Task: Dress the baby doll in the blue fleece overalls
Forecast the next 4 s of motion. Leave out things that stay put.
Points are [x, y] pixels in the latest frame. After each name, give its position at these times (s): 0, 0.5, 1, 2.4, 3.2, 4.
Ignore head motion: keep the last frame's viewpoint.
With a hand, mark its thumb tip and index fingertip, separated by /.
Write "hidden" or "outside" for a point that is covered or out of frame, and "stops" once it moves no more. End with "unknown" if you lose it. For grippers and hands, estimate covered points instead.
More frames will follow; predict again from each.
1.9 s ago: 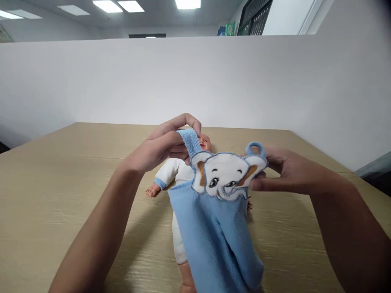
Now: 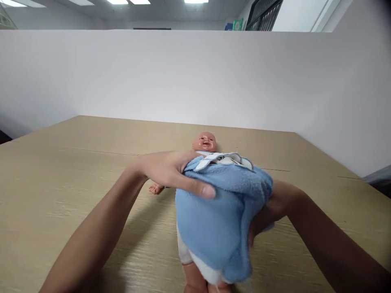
blue fleece overalls with elephant bib: [220, 213] [230, 205] [237, 212] [203, 254] [196, 241] [215, 226]
left hand: [207, 209]/[211, 189] [218, 190]/[215, 181] [214, 222]/[220, 196] [183, 256]/[181, 226] [181, 243]/[178, 223] [194, 216]/[190, 192]

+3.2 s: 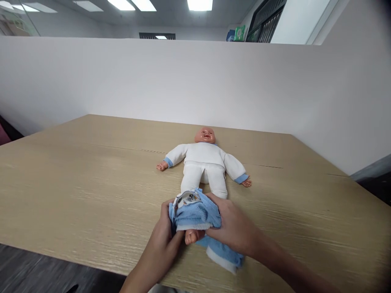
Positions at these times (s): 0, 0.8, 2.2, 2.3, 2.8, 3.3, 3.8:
blue fleece overalls with elephant bib: [198, 218] [214, 205] [217, 209] [219, 208] [217, 206] [217, 204] [215, 198]
left hand: [185, 219]/[182, 205] [197, 195]/[193, 178] [205, 216]/[216, 208] [204, 219]/[212, 211] [201, 216]/[209, 209] [214, 203]/[213, 203] [209, 210]/[218, 201]
right hand: [205, 228]/[199, 208] [224, 192]/[212, 183] [244, 214]/[231, 207] [241, 201]/[229, 199] [239, 206]/[228, 203] [252, 225]/[226, 219] [232, 203]/[220, 193]

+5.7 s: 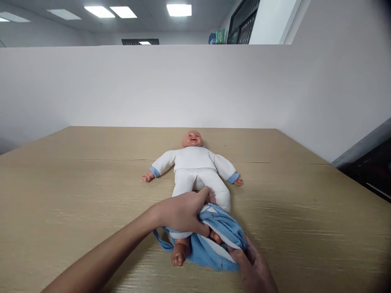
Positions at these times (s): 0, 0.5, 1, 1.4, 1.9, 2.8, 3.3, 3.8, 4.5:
blue fleece overalls with elephant bib: [214, 232] [209, 215] [210, 217] [209, 219] [205, 208] [204, 211] [198, 197] stops
left hand: [212, 240]/[214, 206] [200, 224]/[203, 209] [201, 229]/[205, 209] [199, 235]/[204, 208] [187, 196]/[185, 193] [182, 192]/[183, 194] [181, 167]/[178, 166] [185, 157]/[183, 159] [178, 176]/[174, 180]
right hand: [226, 243]/[225, 231] [224, 226]/[222, 206] [222, 228]/[220, 213] [225, 238]/[222, 216] [221, 188]/[222, 190] [219, 186]/[213, 190] [215, 172]/[217, 174] [213, 164]/[211, 164] [215, 173]/[209, 174]

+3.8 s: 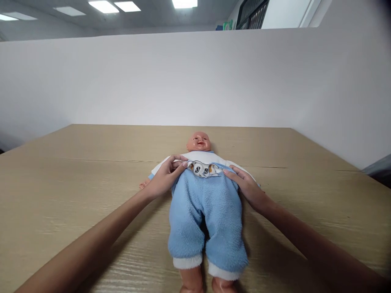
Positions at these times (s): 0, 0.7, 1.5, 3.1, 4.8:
blue fleece overalls with elephant bib: [205, 205] [207, 208] [206, 210] [206, 220] [204, 208]
baby doll in white outfit: [203, 186] [203, 186] [204, 187] [206, 195] [204, 190]
left hand: [190, 163]/[187, 163] [182, 184]/[177, 188] [176, 198]/[182, 186] [177, 182]/[177, 184] unknown
right hand: [222, 170]/[219, 168] [224, 180]/[217, 180] [232, 207]/[223, 188] unknown

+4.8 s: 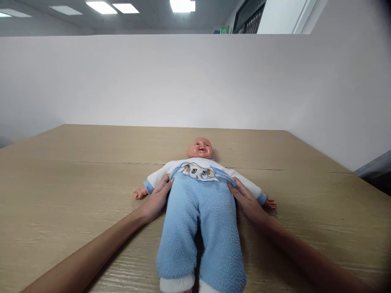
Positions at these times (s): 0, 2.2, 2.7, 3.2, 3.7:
blue fleece overalls with elephant bib: [200, 212] [199, 207] [196, 207] [193, 206] [192, 207]
baby doll in white outfit: [200, 194] [198, 186] [196, 188] stops
right hand: [227, 183]/[221, 181] [229, 186]/[231, 195] [231, 184]/[223, 185] [224, 184]/[217, 178] [221, 180]/[219, 179]

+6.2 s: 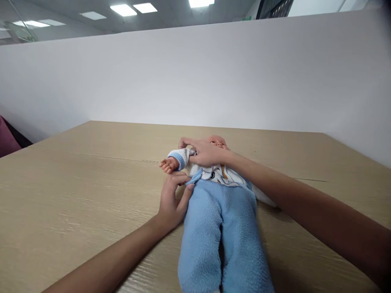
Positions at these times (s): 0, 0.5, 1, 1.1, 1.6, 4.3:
left hand: [190, 183]/[191, 183] [175, 184]/[179, 179] [173, 175]/[175, 174] [175, 168]/[176, 172] [176, 165]/[175, 171] unknown
right hand: [190, 159]/[182, 153] [194, 161]/[185, 159] [191, 165]/[183, 164] [191, 165]/[182, 163] [189, 172]/[199, 177] [210, 154]/[203, 160]

